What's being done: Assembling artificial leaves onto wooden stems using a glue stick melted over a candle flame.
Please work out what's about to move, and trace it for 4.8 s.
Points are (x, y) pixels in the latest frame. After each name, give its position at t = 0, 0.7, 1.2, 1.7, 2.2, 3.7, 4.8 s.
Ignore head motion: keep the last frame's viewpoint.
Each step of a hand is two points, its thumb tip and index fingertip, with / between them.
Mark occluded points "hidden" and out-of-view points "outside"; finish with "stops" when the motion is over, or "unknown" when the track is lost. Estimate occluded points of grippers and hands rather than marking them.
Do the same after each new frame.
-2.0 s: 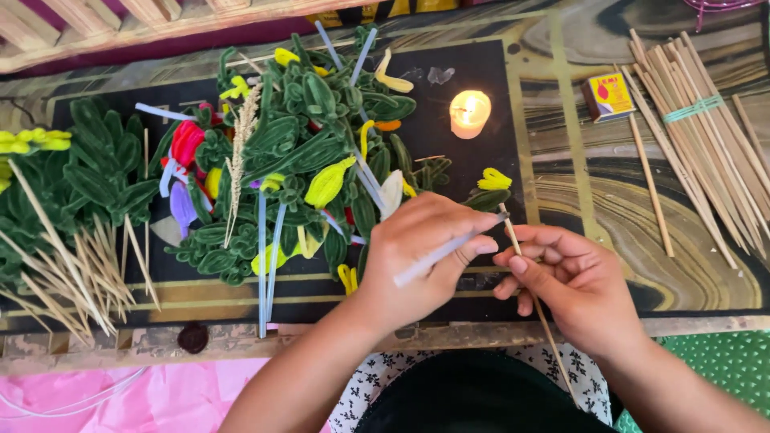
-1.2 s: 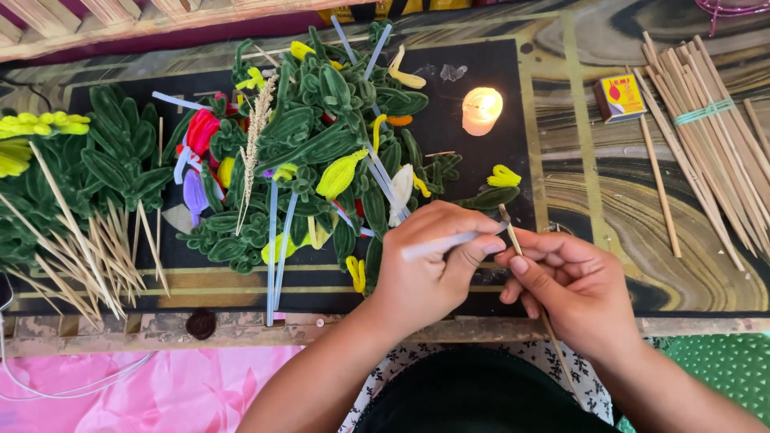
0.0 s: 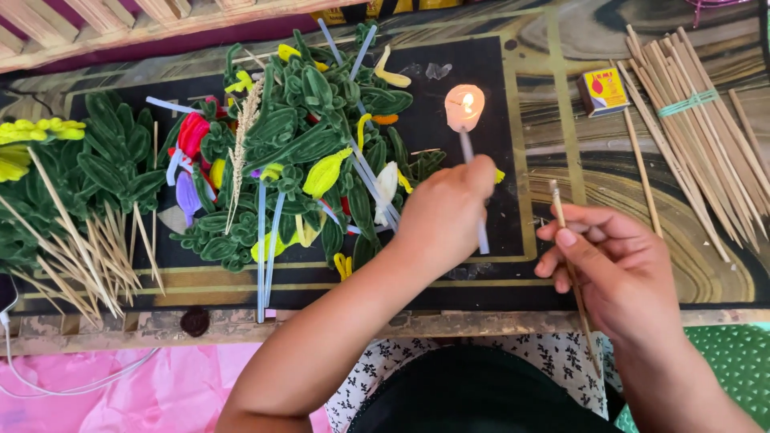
translucent glue stick: (474, 190) (392, 189) (394, 204) (356, 315) (392, 105) (416, 109) (360, 107)
wooden skewer: (575, 279) (554, 272) (578, 262) (640, 264) (670, 269) (627, 254) (548, 266)
green pipe-cleaner leaf: (472, 194) (469, 200) (476, 209) (569, 173) (593, 173) (597, 162) (513, 144)
left hand: (479, 199)/(477, 186) (448, 208)/(402, 183) (453, 226)/(405, 208) (388, 350)/(359, 335) (391, 65)/(417, 103) (445, 112)/(440, 104) (434, 111)/(399, 104)
right hand: (568, 240)/(560, 212) (513, 268)/(508, 231) (518, 237)/(525, 238) (595, 212)/(602, 220) (615, 215)/(623, 224) (615, 234)/(612, 205) (544, 234)/(529, 207)

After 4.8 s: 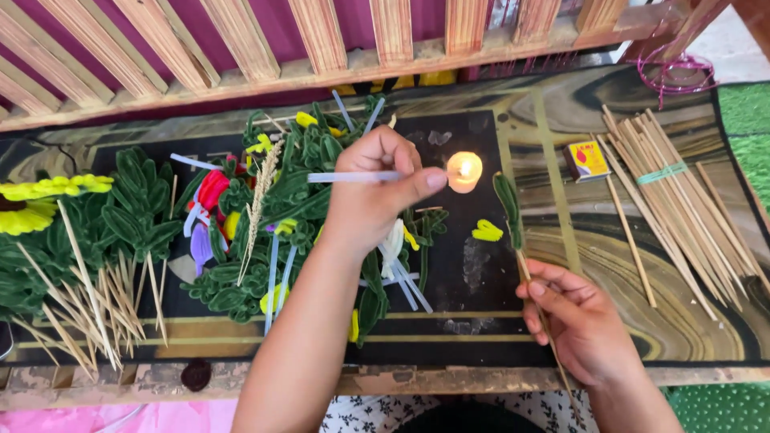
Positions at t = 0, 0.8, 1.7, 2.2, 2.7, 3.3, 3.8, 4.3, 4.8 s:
translucent glue stick: (375, 177) (443, 327) (432, 322) (264, 235) (311, 135) (319, 243) (315, 275) (305, 313) (230, 341)
wooden skewer: (544, 322) (515, 328) (504, 321) (573, 309) (555, 308) (493, 299) (422, 266) (409, 283) (442, 259)
green pipe-cleaner leaf: (508, 207) (475, 207) (466, 207) (566, 179) (535, 193) (463, 143) (361, 144) (324, 176) (363, 188)
green pipe-cleaner leaf: hidden hidden hidden hidden hidden (371, 264) (383, 292) (377, 313) (339, 322)
left hand: (439, 183)/(409, 176) (475, 295)/(468, 304) (468, 302)/(450, 311) (292, 215)/(294, 190) (320, 156)/(317, 150) (356, 260)/(324, 258) (367, 277)/(328, 293) (355, 305)/(315, 333) (317, 328)/(250, 357)
right hand: (539, 291)/(524, 265) (512, 307)/(502, 284) (507, 310)/(500, 295) (578, 296)/(572, 280) (559, 301)/(552, 283) (494, 264)/(481, 246) (421, 239)/(410, 227) (390, 255)/(385, 246) (443, 264)/(434, 255)

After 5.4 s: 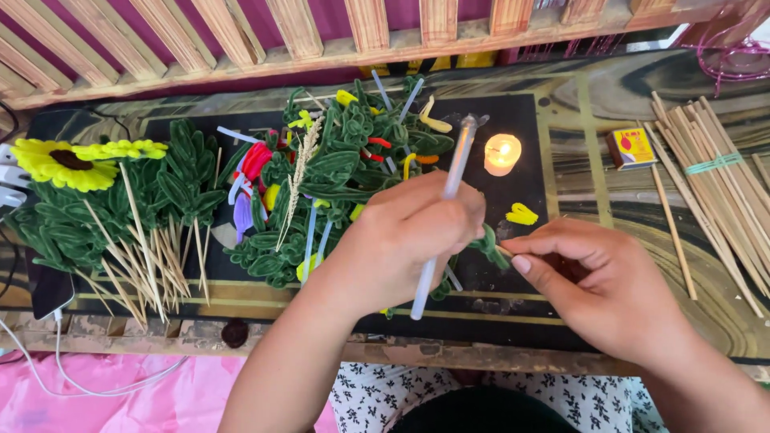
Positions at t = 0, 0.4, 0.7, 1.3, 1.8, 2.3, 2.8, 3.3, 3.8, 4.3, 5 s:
translucent glue stick: (443, 216) (471, 231) (472, 213) (462, 173) (402, 184) (469, 162) (468, 165) (467, 165) (466, 166) (461, 170) (508, 230)
wooden skewer: (547, 267) (574, 273) (611, 276) (636, 273) (627, 257) (590, 255) (592, 259) (594, 260) (593, 261) (588, 258) (572, 268)
green pipe-cleaner leaf: hidden hidden hidden (504, 216) (567, 137) (566, 131) (570, 135) (572, 135) (570, 135) (568, 133) (549, 137)
green pipe-cleaner leaf: (486, 243) (502, 243) (501, 240) (530, 221) (600, 179) (592, 172) (594, 175) (596, 176) (594, 177) (593, 175) (575, 186)
left hand: (469, 239)/(463, 236) (498, 247)/(486, 244) (493, 235)/(488, 223) (502, 197)/(471, 186) (381, 191)/(433, 158) (493, 157)/(494, 156) (482, 166)/(492, 160) (481, 167)/(490, 162) (480, 167)/(490, 163) (490, 176)/(491, 166) (533, 232)/(534, 229)
right hand: (524, 269)/(505, 259) (526, 273)/(513, 258) (520, 265)/(532, 257) (559, 265)/(563, 247) (618, 245)/(613, 223) (593, 236)/(587, 216) (597, 240)/(591, 219) (598, 241)/(591, 219) (597, 242)/(590, 221) (593, 242)/(586, 221) (575, 254)/(571, 236)

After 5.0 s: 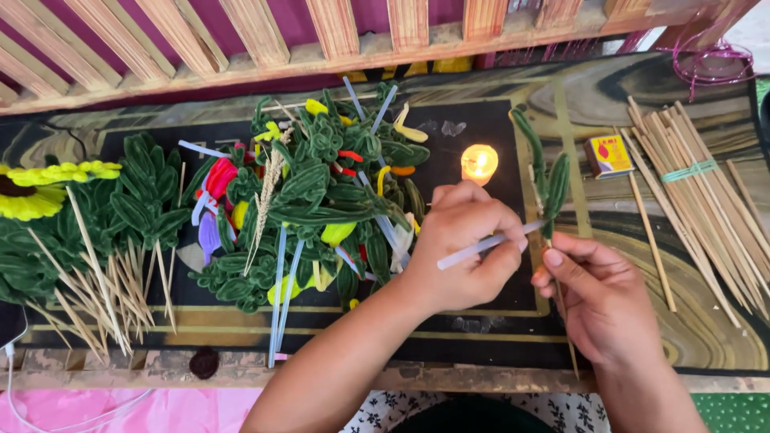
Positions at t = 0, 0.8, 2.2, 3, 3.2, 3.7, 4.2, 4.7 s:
translucent glue stick: (488, 243) (382, 257) (256, 201) (199, 215) (203, 224) (335, 232) (353, 277) (386, 305)
wooden skewer: (555, 274) (573, 286) (508, 250) (371, 205) (382, 204) (452, 242) (516, 266) (544, 275)
green pipe-cleaner leaf: (528, 138) (556, 131) (469, 88) (273, 78) (287, 53) (398, 62) (430, 133) (425, 170)
green pipe-cleaner leaf: (556, 189) (579, 191) (495, 151) (322, 124) (340, 122) (408, 146) (484, 176) (506, 192)
green pipe-cleaner leaf: (307, 183) (307, 183) (331, 184) (286, 181) (298, 199) (423, 243) (451, 265) (466, 270)
left hand: (514, 244)/(515, 242) (396, 256)/(397, 247) (308, 205)/(271, 209) (258, 198)/(213, 204) (271, 219)/(219, 216) (391, 246)/(351, 246) (416, 272)/(372, 296) (434, 298)/(412, 318)
right hand: (558, 260)/(553, 241) (583, 279)/(580, 256) (511, 236)/(503, 212) (355, 179)/(352, 164) (381, 183)/(369, 169) (465, 242)/(444, 228) (517, 277)/(513, 252) (528, 268)/(534, 250)

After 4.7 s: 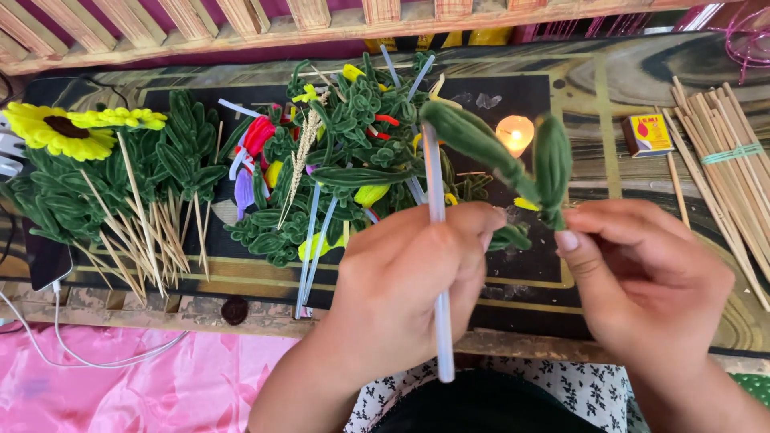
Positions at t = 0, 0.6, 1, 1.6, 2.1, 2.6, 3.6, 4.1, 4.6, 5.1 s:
translucent glue stick: (438, 250) (417, 250) (414, 257) (413, 250) (403, 251) (397, 230) (392, 221) (397, 220) (406, 215) (407, 239)
wooden skewer: (584, 247) (572, 245) (573, 240) (561, 239) (558, 237) (534, 231) (538, 230) (544, 226) (564, 227) (585, 224)
green pipe-cleaner leaf: (469, 138) (463, 126) (466, 122) (571, 79) (614, 78) (550, 88) (425, 136) (420, 142) (423, 142) (450, 135)
green pipe-cleaner leaf: (551, 162) (543, 161) (542, 155) (592, 145) (605, 151) (548, 153) (497, 164) (494, 156) (497, 154) (521, 158)
green pipe-cleaner leaf: (505, 237) (491, 226) (499, 245) (492, 246) (464, 225) (454, 230) (448, 195) (450, 189) (457, 188) (500, 209)
left hand: (483, 249)/(466, 259) (475, 235)/(441, 265) (470, 252)/(434, 268) (467, 251)/(431, 260) (479, 247)/(424, 233) (462, 241)/(418, 226) (471, 210)/(400, 211) (475, 201)/(404, 208) (479, 200)/(413, 201) (467, 225)/(416, 227)
right hand: (568, 239)/(575, 221) (557, 234)/(568, 211) (552, 233)/(559, 211) (514, 270)/(541, 212) (511, 261)/(550, 210) (493, 269)/(510, 202) (496, 249)/(510, 201) (505, 213)/(524, 184) (514, 198)/(527, 197) (537, 193)/(550, 195)

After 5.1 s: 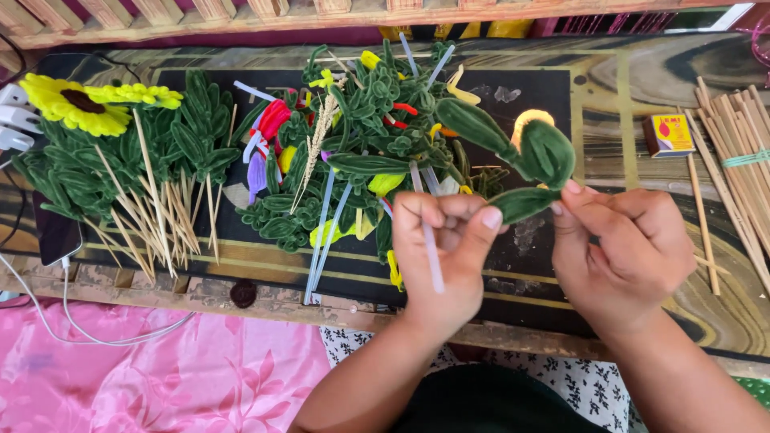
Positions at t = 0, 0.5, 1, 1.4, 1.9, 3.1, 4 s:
translucent glue stick: (427, 229) (406, 209) (446, 252) (526, 199) (560, 263) (558, 255) (570, 247)
wooden skewer: (608, 223) (630, 232) (684, 246) (693, 269) (698, 310) stops
green pipe-cleaner leaf: (474, 126) (500, 134) (572, 152) hidden hidden hidden hidden
green pipe-cleaner leaf: (546, 153) (578, 156) (644, 186) (574, 238) (594, 283) (591, 269) (591, 266)
green pipe-cleaner leaf: (522, 203) (539, 199) (594, 210) (562, 255) (585, 302) (584, 289) (584, 282)
left hand: (488, 217)/(436, 217) (472, 204)/(421, 200) (551, 265)/(473, 248) (538, 242)/(527, 211) (565, 280)/(562, 276) (567, 270)/(561, 264) (574, 268)/(578, 253)
right hand: (560, 190)/(573, 192) (586, 204)/(606, 194) (651, 220)/(668, 225) (634, 255)/(632, 253) (638, 312)/(629, 294) (626, 299)/(626, 282) (620, 292)/(619, 281)

